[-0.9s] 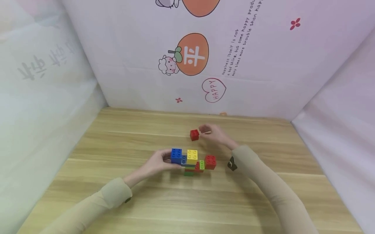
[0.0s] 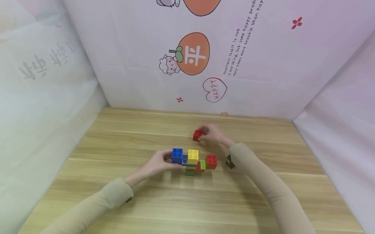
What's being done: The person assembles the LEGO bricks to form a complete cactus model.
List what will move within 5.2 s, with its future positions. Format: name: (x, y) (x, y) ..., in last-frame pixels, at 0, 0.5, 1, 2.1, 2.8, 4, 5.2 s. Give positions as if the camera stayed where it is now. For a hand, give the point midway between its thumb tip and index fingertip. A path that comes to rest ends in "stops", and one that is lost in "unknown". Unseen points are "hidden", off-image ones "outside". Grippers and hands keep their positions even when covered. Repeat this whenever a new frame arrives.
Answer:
red square LEGO brick: (197, 135) (198, 136) (201, 137) (200, 141) (196, 147) (194, 150) (194, 151)
right hand: (202, 135) (203, 135) (206, 136) (205, 141) (201, 147) (199, 151) (198, 152)

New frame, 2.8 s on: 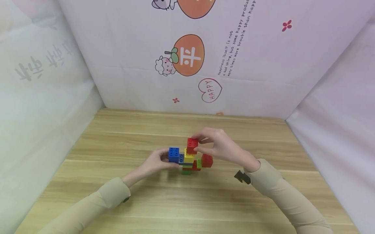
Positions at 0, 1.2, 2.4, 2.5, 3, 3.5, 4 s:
right hand: (197, 145) (195, 149) (194, 150) (194, 150) (194, 151) (197, 148) (208, 156)

